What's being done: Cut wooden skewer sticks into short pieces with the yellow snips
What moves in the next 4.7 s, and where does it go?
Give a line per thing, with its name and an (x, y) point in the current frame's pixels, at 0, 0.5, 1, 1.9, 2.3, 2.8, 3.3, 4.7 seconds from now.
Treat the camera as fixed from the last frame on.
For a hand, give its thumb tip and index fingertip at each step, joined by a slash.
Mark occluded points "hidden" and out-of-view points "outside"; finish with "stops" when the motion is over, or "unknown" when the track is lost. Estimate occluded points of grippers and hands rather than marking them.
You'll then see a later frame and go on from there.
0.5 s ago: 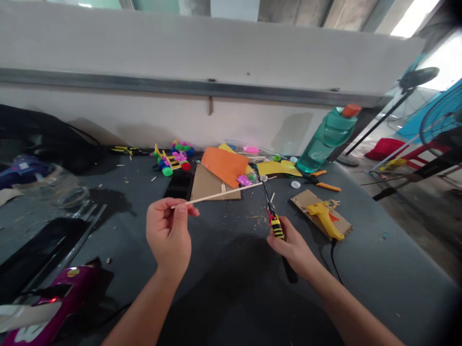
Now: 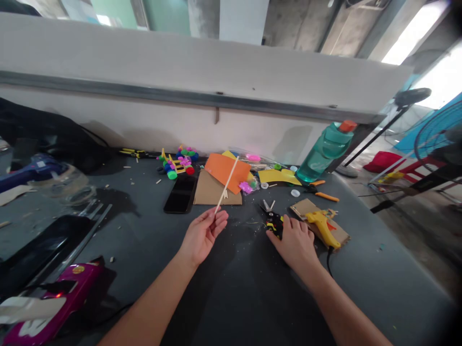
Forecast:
long wooden skewer: (227, 186) (254, 202) (259, 204) (257, 204) (253, 205) (210, 185) (212, 195) (219, 200)
left hand: (216, 215)/(218, 210) (231, 221)/(232, 229) (228, 222)/(229, 219) (233, 225)/(235, 229) (236, 229)/(236, 237) (207, 206)/(213, 217) (216, 212)/(219, 228) (218, 217)/(221, 219)
right hand: (272, 230)/(283, 217) (242, 208)/(241, 211) (251, 206)/(250, 209) (247, 207)/(247, 213) (243, 210)/(245, 218) (231, 203)/(230, 199) (213, 206)/(213, 205) (281, 187)/(277, 182)

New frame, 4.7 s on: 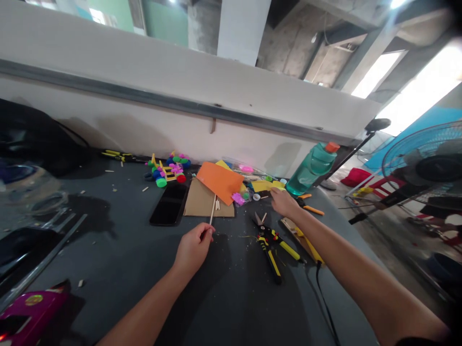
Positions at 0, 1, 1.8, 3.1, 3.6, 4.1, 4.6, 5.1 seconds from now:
yellow paper strip: (266, 185) (259, 216) (264, 217) stops
magenta bottle cap: hidden (268, 186) (272, 185) (234, 243) (231, 242) (232, 243) (234, 248) (233, 242)
left hand: (211, 231)/(214, 232) (212, 232)/(215, 235) (213, 232)/(216, 235) (231, 251)/(233, 238) (230, 251)/(234, 237) (232, 249)/(236, 235) (232, 251)/(241, 239) (232, 247)/(237, 234)
right hand: (273, 200)/(269, 194) (267, 212)/(264, 212) (269, 186)/(270, 185) (242, 251)/(239, 247) (235, 245)/(233, 241) (241, 240)/(236, 245) (240, 248)/(241, 252) (242, 239)/(241, 250)

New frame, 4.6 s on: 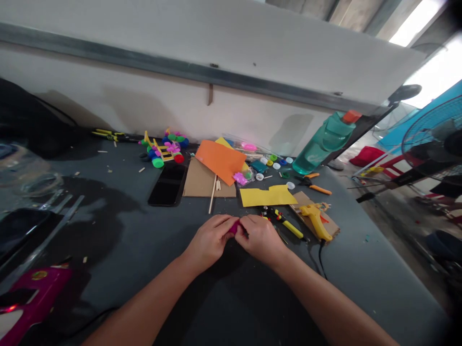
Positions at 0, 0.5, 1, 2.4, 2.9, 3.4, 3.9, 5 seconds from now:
yellow and black snips: (284, 223) (284, 223) (284, 223) (275, 249) (252, 246) stops
magenta bottle cap: (234, 228) (233, 222) (232, 222) (216, 211) (221, 215) (219, 220) (223, 216) (221, 216)
left hand: (232, 231)/(242, 220) (232, 227)/(237, 215) (230, 217)/(235, 214) (220, 210)/(220, 207) (224, 215)/(226, 206) (223, 221)/(225, 207) (224, 217)/(228, 208) (222, 216)/(226, 206)
right hand: (241, 228)/(241, 231) (242, 219)/(241, 229) (236, 226)/(233, 216) (286, 273)/(272, 242) (258, 267)/(258, 236) (263, 269)/(261, 250) (264, 264)/(261, 245) (262, 264)/(260, 249)

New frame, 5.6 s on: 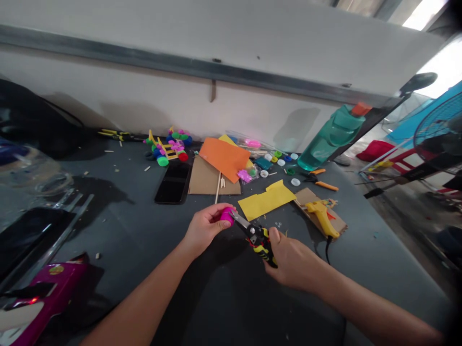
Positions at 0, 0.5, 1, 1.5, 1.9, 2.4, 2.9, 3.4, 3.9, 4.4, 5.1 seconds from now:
yellow and black snips: (261, 241) (267, 230) (251, 241) (248, 246) (249, 246) (251, 246) (249, 246) (261, 233) (262, 233) (261, 232) (269, 248)
magenta bottle cap: (227, 215) (222, 205) (220, 208) (215, 211) (216, 214) (216, 212) (215, 212) (216, 220) (216, 221) (218, 226) (219, 226)
left hand: (231, 223)/(233, 207) (222, 206)/(223, 199) (218, 201)/(226, 199) (217, 203)/(220, 210) (217, 206)/(220, 217) (219, 205)/(222, 211) (216, 205)/(220, 210) (227, 209)/(228, 214) (226, 207)/(227, 214) (234, 219)/(231, 228) (228, 209)/(232, 201)
right hand: (269, 259)/(269, 244) (261, 245)/(265, 239) (254, 257)/(258, 238) (253, 265)/(255, 246) (260, 265)/(259, 250) (256, 266)/(258, 251) (255, 264)/(259, 248) (268, 247)/(269, 230) (271, 246)/(271, 227) (270, 247)/(271, 226) (273, 272)/(257, 254)

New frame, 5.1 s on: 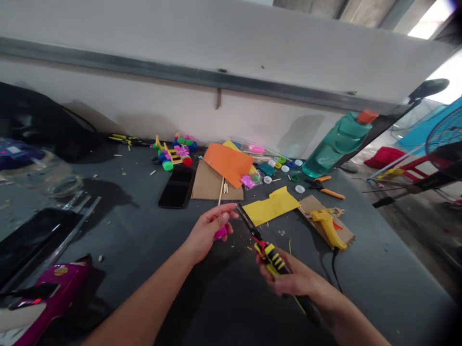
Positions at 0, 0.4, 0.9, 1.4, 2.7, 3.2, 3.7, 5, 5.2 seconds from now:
yellow and black snips: (271, 258) (264, 257) (282, 223) (284, 228) stops
magenta bottle cap: (221, 232) (220, 232) (227, 236) (241, 232) (267, 189) stops
white bottle cap: (272, 162) (272, 162) (272, 162) (272, 162) (272, 162) (272, 162) (271, 162) (226, 234) (228, 232)
left hand: (230, 215)/(234, 206) (232, 216)/(231, 217) (233, 217)/(238, 225) (242, 228)/(241, 216) (247, 237)/(238, 254) (246, 237)/(238, 255) (247, 238)/(239, 255) (230, 220)/(236, 227) (230, 220)/(235, 225)
right hand: (275, 283)/(259, 263) (285, 274)/(255, 277) (280, 234)/(292, 217) (245, 238)/(238, 222) (287, 172)/(283, 168) (285, 172)/(280, 171) (275, 167)/(270, 164) (231, 236)/(228, 223) (231, 234)/(229, 220)

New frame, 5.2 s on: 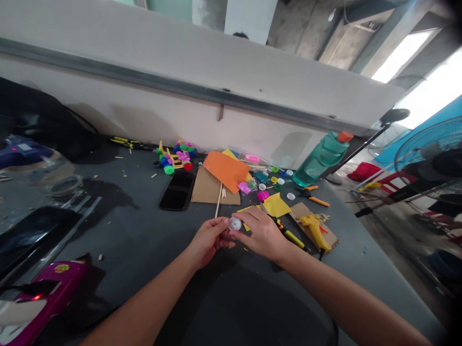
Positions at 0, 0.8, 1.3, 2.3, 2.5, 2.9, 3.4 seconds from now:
white bottle cap: (281, 181) (281, 181) (285, 185) (242, 225) (241, 224) (238, 228) (238, 227)
left hand: (232, 220)/(235, 225) (225, 214)/(232, 216) (226, 216)/(233, 216) (235, 226)/(238, 222) stops
right hand: (232, 233)/(231, 220) (282, 184)/(276, 180) (283, 184)/(285, 184) (241, 233)/(238, 219) (244, 231)/(238, 217) (241, 234)/(234, 221) (240, 233)/(234, 221)

